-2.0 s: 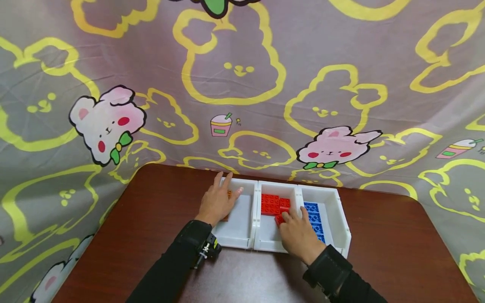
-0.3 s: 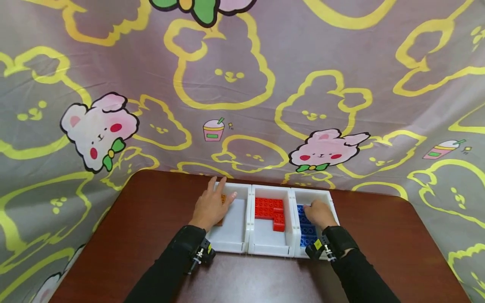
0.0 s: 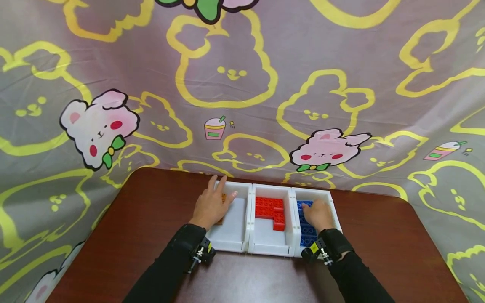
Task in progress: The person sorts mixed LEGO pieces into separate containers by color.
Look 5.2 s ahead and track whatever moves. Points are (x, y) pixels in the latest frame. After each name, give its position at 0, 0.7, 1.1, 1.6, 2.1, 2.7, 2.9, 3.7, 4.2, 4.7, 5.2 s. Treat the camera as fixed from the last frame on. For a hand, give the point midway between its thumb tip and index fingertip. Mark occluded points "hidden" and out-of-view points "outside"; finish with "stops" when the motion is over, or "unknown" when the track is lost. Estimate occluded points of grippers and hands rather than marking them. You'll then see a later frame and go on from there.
right hand: (302, 209) (304, 198) (298, 199) (300, 200) (302, 210) (309, 208) (308, 204) (304, 200) (302, 214) (306, 213) (309, 216)

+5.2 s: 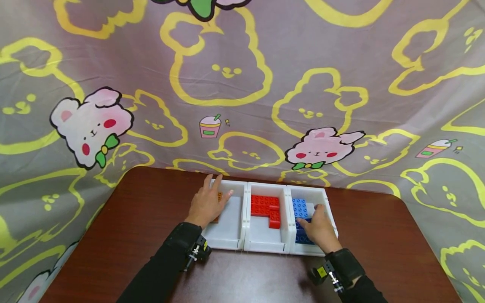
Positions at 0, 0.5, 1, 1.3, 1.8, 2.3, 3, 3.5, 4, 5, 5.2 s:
right hand: (304, 213) (302, 210) (302, 216) (300, 214) (301, 221) (302, 217) (303, 220) (300, 223) (310, 193) (309, 200) (309, 197)

